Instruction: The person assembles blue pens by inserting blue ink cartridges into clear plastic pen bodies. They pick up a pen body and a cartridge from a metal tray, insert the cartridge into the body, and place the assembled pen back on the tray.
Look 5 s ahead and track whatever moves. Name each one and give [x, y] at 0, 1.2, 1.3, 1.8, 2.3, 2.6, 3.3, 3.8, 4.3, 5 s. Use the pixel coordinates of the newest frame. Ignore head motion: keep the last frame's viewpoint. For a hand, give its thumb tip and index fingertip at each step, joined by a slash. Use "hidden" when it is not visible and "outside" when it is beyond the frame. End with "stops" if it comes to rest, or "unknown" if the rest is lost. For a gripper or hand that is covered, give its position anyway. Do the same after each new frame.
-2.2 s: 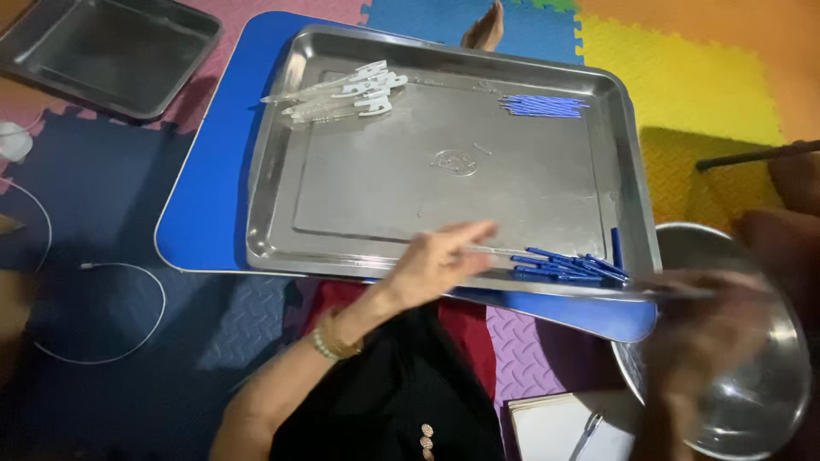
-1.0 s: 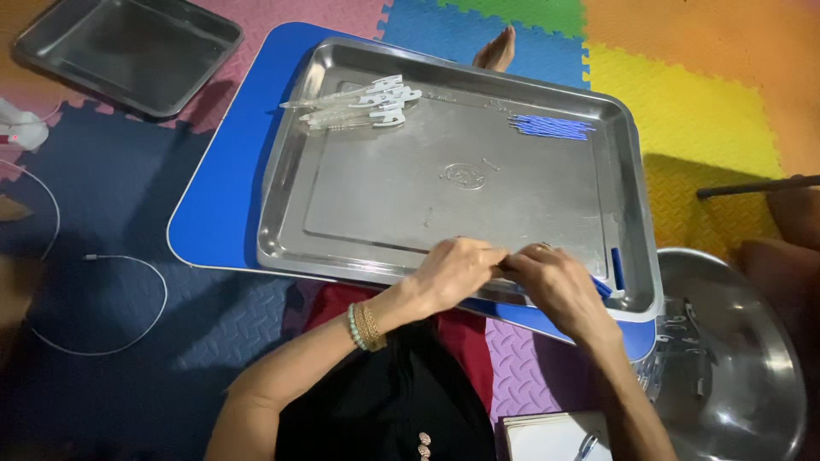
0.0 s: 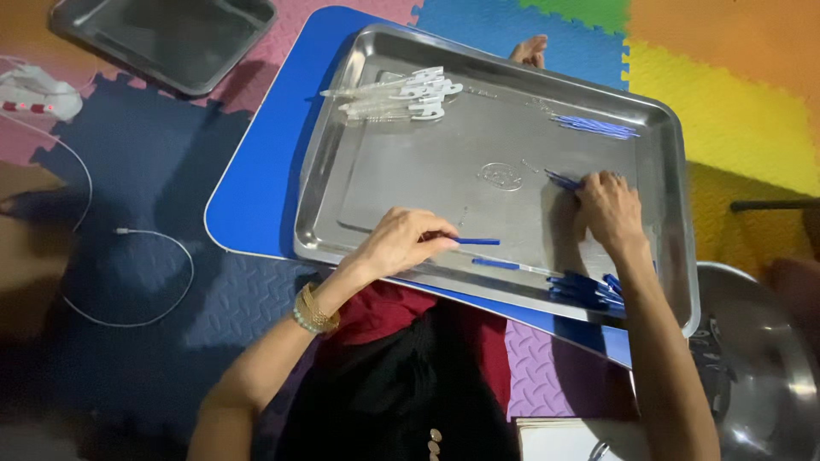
blue pen plunger tube: [477, 241] [538, 246] stops
bunch of blue ink cartridges: [568, 183] [584, 212] stops
blue ink cartridge: hidden [564, 230] [566, 233] [556, 247] [573, 244] [585, 262] [597, 270] [591, 268] [592, 254] [579, 254]
small metal spring: [529, 165] [529, 165] [529, 165] [529, 165] [529, 165] [529, 165] [529, 165] [529, 165] [534, 172] [549, 230]
left hand: [455, 243]/[458, 236] [418, 122]/[415, 120] [417, 126]/[414, 121] [424, 205]/[425, 202] [503, 235]/[506, 228] [512, 247]/[511, 241] [500, 261]/[498, 256] [481, 172]/[487, 168] [531, 177]/[532, 179] [543, 228]/[553, 227]
right hand: [581, 200]/[588, 188] [562, 248]/[564, 242] [561, 247]/[561, 242] [556, 254]/[554, 248] [577, 255]/[576, 245] [589, 270]/[587, 261] [601, 278]/[600, 270] [593, 275]/[594, 267] [593, 261]/[593, 255] [586, 261]/[583, 255]

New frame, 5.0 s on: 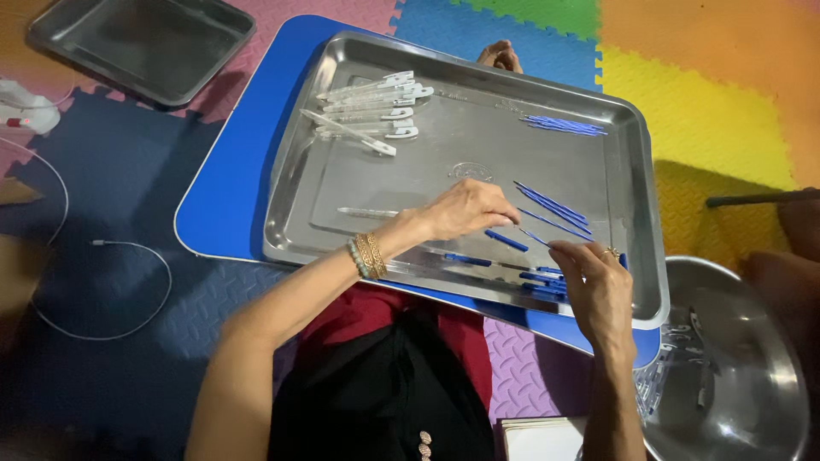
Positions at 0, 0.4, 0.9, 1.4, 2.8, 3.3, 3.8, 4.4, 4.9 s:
clear pen body with white clip: [387, 214] [387, 214] [393, 216] [414, 224] [465, 225] [456, 226] [463, 234] [455, 232] [457, 242]
blue pen plunger tube: [506, 239] [506, 239] [506, 239] [506, 239] [506, 239] [513, 236] [502, 252] [532, 244] [524, 248]
blue ink cartridge: [546, 245] [542, 251] [520, 244] [485, 231] hidden hidden hidden hidden hidden
small metal spring: [516, 223] [524, 238] [500, 231] hidden hidden hidden hidden hidden hidden
left hand: [510, 221]/[520, 219] [521, 236]/[529, 231] [404, 222]/[412, 206] [410, 228]/[424, 221] [452, 242]/[472, 230] [458, 236]/[473, 221] [480, 245]/[476, 242] [468, 247]/[467, 241] [469, 251]/[481, 238]
right hand: [552, 251]/[550, 245] [533, 251]/[532, 246] [526, 249]/[515, 238] [502, 241]/[486, 233] [543, 204]/[573, 167] [509, 241]/[514, 235] [500, 251]/[498, 246] [561, 249]/[552, 241] [555, 250]/[545, 243]

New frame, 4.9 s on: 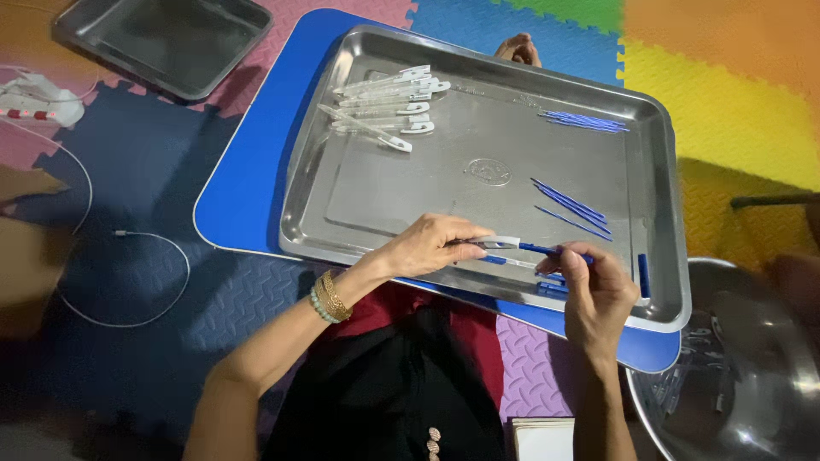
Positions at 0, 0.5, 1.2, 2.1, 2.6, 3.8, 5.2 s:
clear pen body with white clip: [471, 241] [474, 245] [476, 250] [484, 248] [485, 252] stops
left hand: [483, 250]/[495, 237] [481, 255]/[497, 240] [483, 260]/[499, 245] [488, 259]/[502, 243] [485, 262]/[500, 250] [487, 268]/[505, 250] [489, 268]/[507, 253]
right hand: [572, 251]/[562, 244] [561, 247]/[558, 235] [546, 246]/[554, 237] [543, 248]/[539, 244] [549, 248]/[542, 253] [539, 249]/[538, 260] [544, 244]/[543, 252]

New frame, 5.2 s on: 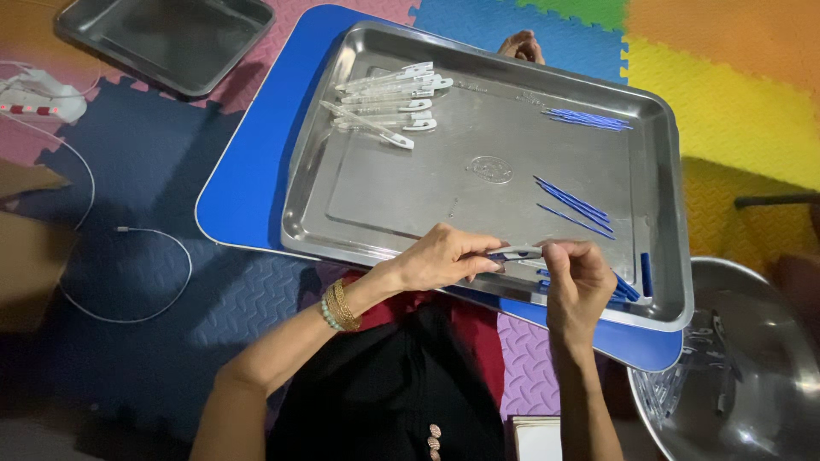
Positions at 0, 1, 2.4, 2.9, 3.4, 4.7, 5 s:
left hand: [492, 266]/[511, 250] [491, 266]/[510, 248] [487, 262]/[506, 241] [486, 267]/[504, 250] [496, 255]/[502, 243] [477, 166]/[479, 167] [464, 203]/[463, 185]
right hand: [547, 242]/[547, 250] [549, 247]/[547, 253] [548, 254]/[547, 248] [541, 257]/[540, 248] [536, 265]/[539, 248] [610, 241]/[613, 229] [585, 231]/[590, 221]

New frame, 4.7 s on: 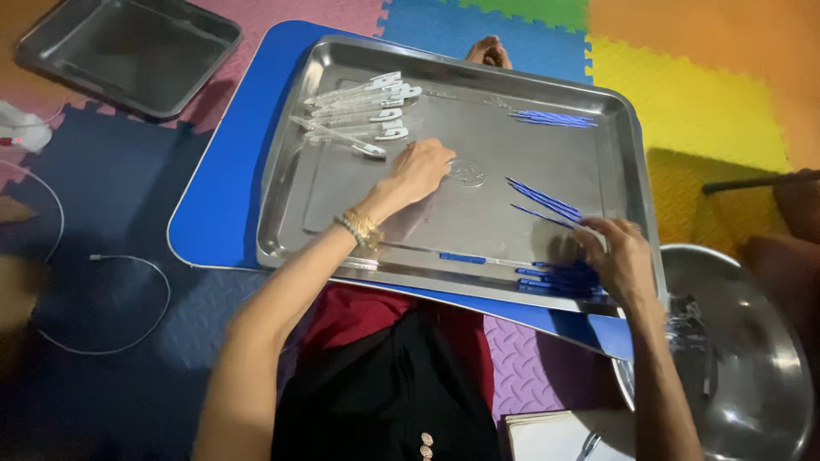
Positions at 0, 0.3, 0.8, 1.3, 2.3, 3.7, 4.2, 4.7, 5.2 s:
clear pen body with white clip: [340, 137] [340, 137] [340, 137] [340, 137] [340, 137] [333, 139] [399, 214] [406, 225] [408, 229]
blue ink cartridge: [548, 219] [545, 218] [528, 241] [457, 256] [464, 248] [512, 261] [478, 253] [482, 254] [473, 248]
small metal spring: hidden hidden hidden [431, 232] [448, 227] [498, 245] [460, 239] [464, 242] hidden
left hand: [449, 169]/[450, 170] [439, 207]/[437, 189] [416, 241]/[412, 232] [437, 218]/[438, 204] [455, 235]/[462, 222] [357, 149]/[363, 148] [418, 223]/[427, 217] [425, 234]/[430, 228] [427, 236]/[431, 232]
right hand: [581, 235]/[583, 222] [558, 226]/[562, 216] [540, 250]/[544, 244] [479, 274]/[477, 270] [484, 264]/[481, 261] [534, 277]/[531, 273] [506, 268]/[502, 266] [515, 269]/[509, 266] [516, 259]/[504, 256]

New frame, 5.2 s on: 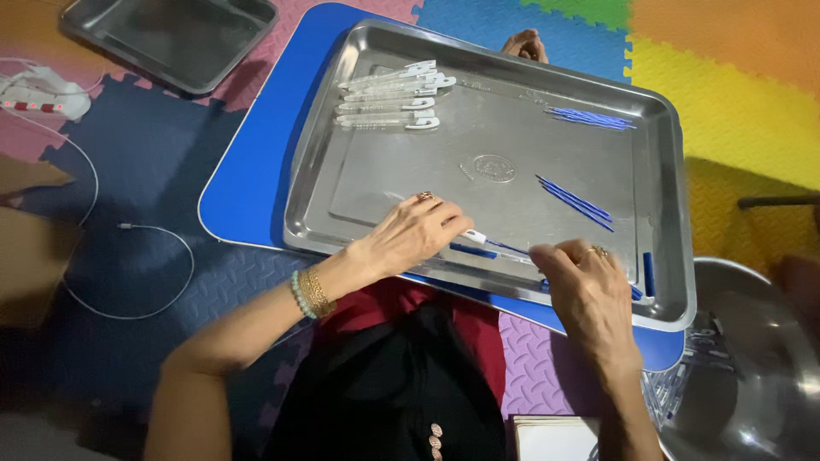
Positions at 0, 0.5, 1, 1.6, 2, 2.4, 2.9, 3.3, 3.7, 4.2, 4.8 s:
clear pen body with white clip: [441, 223] [447, 217] [451, 229] [453, 238] [461, 247] [467, 248] [471, 249] [477, 246] [478, 249] [477, 251] [478, 259]
blue pen plunger tube: [473, 250] [469, 250] [538, 241] [519, 250] [515, 255] [537, 254] [537, 254] [531, 252] [525, 250] [527, 254] [529, 258]
left hand: [456, 231]/[460, 227] [462, 220]/[482, 201] [470, 234]/[495, 216] [473, 249]/[503, 233] [477, 260]/[510, 242] [486, 261]/[515, 245] [488, 263]/[515, 243] [500, 258]/[518, 240] [491, 264]/[512, 246] [495, 267]/[514, 250] [485, 272]/[506, 260]
right hand: [547, 261]/[534, 257] [478, 263]/[478, 245] [550, 247]/[547, 242] [537, 253]/[532, 250] [519, 257]/[526, 247] [543, 256]/[542, 239] [528, 252]/[548, 243] [526, 258]/[528, 243] [532, 249]/[531, 247] [524, 264]/[527, 242] [537, 259]/[534, 253]

